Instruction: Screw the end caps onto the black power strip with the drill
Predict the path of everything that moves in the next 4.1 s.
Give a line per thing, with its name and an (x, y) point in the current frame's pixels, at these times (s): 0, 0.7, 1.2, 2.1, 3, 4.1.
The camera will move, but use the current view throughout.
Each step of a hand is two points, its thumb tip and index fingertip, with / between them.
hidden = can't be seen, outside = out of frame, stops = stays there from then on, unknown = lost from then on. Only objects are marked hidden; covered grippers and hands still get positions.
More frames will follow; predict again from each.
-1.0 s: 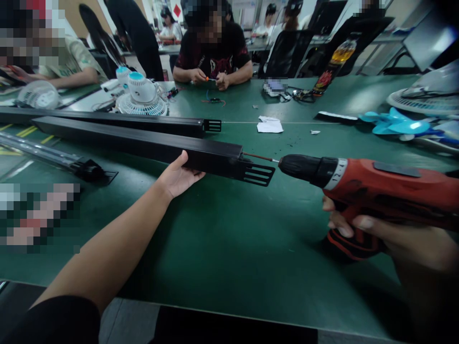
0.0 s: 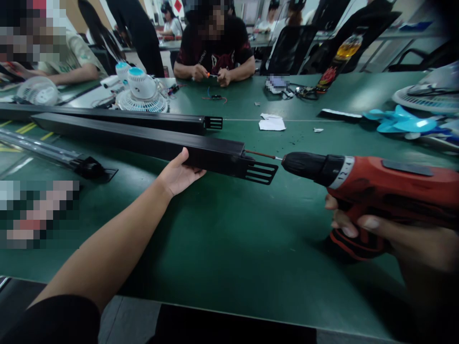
red and black cordless drill: (378, 189) (377, 189) (377, 188) (392, 182) (382, 190) (385, 193)
right hand: (342, 214)/(329, 205) (352, 214)/(330, 204) (344, 215)/(327, 199) (361, 208)/(334, 200) (354, 217)/(329, 204) (362, 224)/(326, 200)

